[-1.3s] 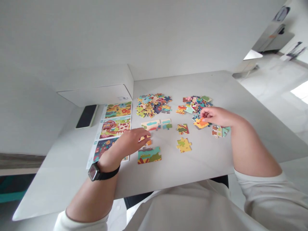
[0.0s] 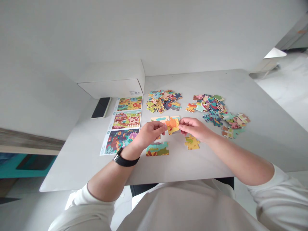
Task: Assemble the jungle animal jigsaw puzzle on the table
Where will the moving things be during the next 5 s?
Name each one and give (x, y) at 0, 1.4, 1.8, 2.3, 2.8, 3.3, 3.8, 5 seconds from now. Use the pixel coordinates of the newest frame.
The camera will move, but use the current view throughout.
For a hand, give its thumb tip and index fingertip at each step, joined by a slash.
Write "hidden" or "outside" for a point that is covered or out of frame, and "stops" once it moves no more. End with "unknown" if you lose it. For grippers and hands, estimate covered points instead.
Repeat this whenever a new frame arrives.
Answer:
orange and yellow lion puzzle piece: (172, 125) (173, 125) (173, 126) (173, 127) (169, 124) (174, 127) (184, 126) (193, 144)
yellow puzzle piece with green patches: (192, 143) (192, 143) (192, 143) (192, 143) (183, 138) (175, 133) stops
left hand: (169, 128)/(165, 132) (167, 128)/(164, 134) (167, 128)/(164, 134) (166, 128)/(164, 134) (164, 125)/(160, 132) (167, 129)/(165, 135) (170, 133)/(170, 135) (157, 124)/(159, 123)
right hand: (177, 126)/(179, 130) (178, 126)/(179, 128) (190, 126)/(189, 120) (191, 128)/(188, 121) (186, 140)/(182, 133) (180, 123)/(176, 121) (186, 125)/(188, 123) (194, 141)/(196, 139)

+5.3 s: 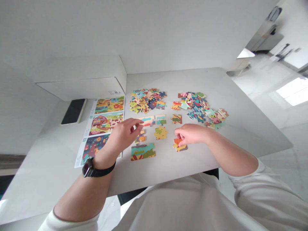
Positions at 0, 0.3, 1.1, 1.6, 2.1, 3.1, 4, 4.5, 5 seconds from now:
yellow puzzle piece with orange leaves: (176, 106) (176, 106) (176, 106) (171, 106) (156, 121) (156, 126) (171, 145) stops
left hand: (142, 126)/(143, 125) (142, 126)/(143, 125) (143, 126)/(146, 127) (145, 127)/(148, 128) (152, 128)/(153, 131) (152, 130)/(150, 136) (166, 151)/(167, 142) (167, 154)/(169, 146) (167, 154)/(169, 146)
right hand: (181, 146)/(180, 141) (180, 144)/(182, 139) (177, 111)/(175, 106) (176, 108)/(172, 107) (162, 127)/(162, 125) (164, 125)/(162, 121) (176, 136)/(177, 135) (186, 140)/(184, 138) (185, 140)/(183, 138)

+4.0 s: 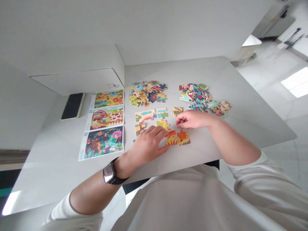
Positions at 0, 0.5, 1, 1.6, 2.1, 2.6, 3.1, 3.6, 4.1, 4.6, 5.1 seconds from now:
left hand: (167, 144)/(169, 135) (169, 147)/(170, 139) (169, 146)/(170, 138) (171, 146)/(175, 142) (170, 145)/(176, 136) (145, 125)/(145, 126) (140, 122)/(141, 121) (139, 121)/(140, 121) (139, 121)/(140, 121) (141, 122)/(141, 121) (142, 123)/(141, 121)
right hand: (177, 129)/(178, 128) (187, 133)/(185, 130) (186, 133)/(184, 130) (186, 133)/(184, 131) (185, 133)/(185, 130) (184, 134)/(186, 131) (176, 137)/(176, 131) (176, 139)/(176, 133) (180, 122)/(180, 121) (226, 94)/(224, 94) (220, 106)/(219, 102)

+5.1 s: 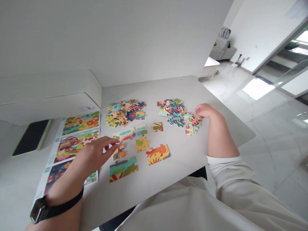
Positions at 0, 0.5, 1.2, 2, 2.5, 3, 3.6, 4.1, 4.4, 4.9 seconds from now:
red barn puzzle piece: hidden hidden hidden hidden hidden hidden (188, 114) (184, 109) (184, 113) (181, 124)
right hand: (195, 117)/(195, 113) (190, 116)/(189, 112) (194, 108)/(195, 106) (188, 116)/(188, 111) (193, 120)/(191, 116) (196, 120)/(193, 117) (189, 117)/(188, 113) (183, 108)/(188, 108) (183, 112)/(186, 110) (180, 120)/(179, 118)

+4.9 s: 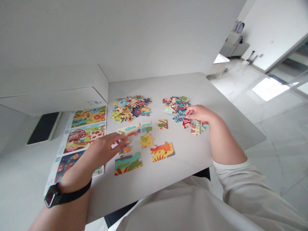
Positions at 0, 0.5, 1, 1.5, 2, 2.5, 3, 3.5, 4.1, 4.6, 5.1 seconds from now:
pale blue puzzle piece: (169, 110) (169, 112) (179, 118) (176, 122) (176, 122) (176, 122) hidden hidden hidden hidden hidden
lime green patterned puzzle piece: hidden hidden (169, 111) (168, 112) (171, 112) (176, 107) (179, 120) (176, 123) stops
brown and yellow-green puzzle piece: hidden hidden hidden hidden hidden (173, 112) (173, 112) (174, 112) (166, 111) (155, 123) (143, 141)
left hand: (127, 142)/(127, 140) (126, 142)/(127, 140) (126, 142)/(127, 139) (126, 142)/(127, 140) (126, 142)/(127, 141) (126, 142)/(127, 141) (127, 143)/(128, 141) (127, 142)/(127, 140) (126, 142)/(128, 140) (130, 140)/(132, 139) (139, 141)/(136, 147)
right hand: (185, 118)/(185, 116) (172, 116)/(170, 110) (184, 122)/(178, 115) (171, 115)/(169, 109) (174, 113)/(173, 110) (178, 108)/(173, 108) (183, 116)/(179, 119) (176, 113)/(170, 109) (169, 115)/(165, 106) (159, 127)/(153, 114) (148, 143)/(137, 132)

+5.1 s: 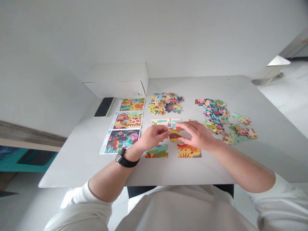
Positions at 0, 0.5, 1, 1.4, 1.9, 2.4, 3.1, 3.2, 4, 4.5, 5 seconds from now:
brown and yellow-green puzzle piece: (175, 134) (173, 132) (174, 130) (174, 129) (174, 130) (196, 109) (198, 112) stops
left hand: (172, 133)/(167, 138) (171, 131)/(165, 135) (170, 130)/(165, 135) (169, 130)/(165, 134) (169, 130)/(164, 135) (168, 126)/(166, 130) (163, 122)/(164, 126) (163, 122)/(164, 126) (165, 125)/(164, 128) stops
right hand: (179, 137)/(173, 125) (180, 137)/(175, 126) (180, 135)/(177, 125) (181, 134)/(177, 125) (180, 135)/(175, 125) (199, 115)/(197, 106) (203, 115)/(202, 109) (203, 115)/(201, 111) (216, 112)/(215, 107) (214, 112)/(215, 108) (207, 118)/(207, 115)

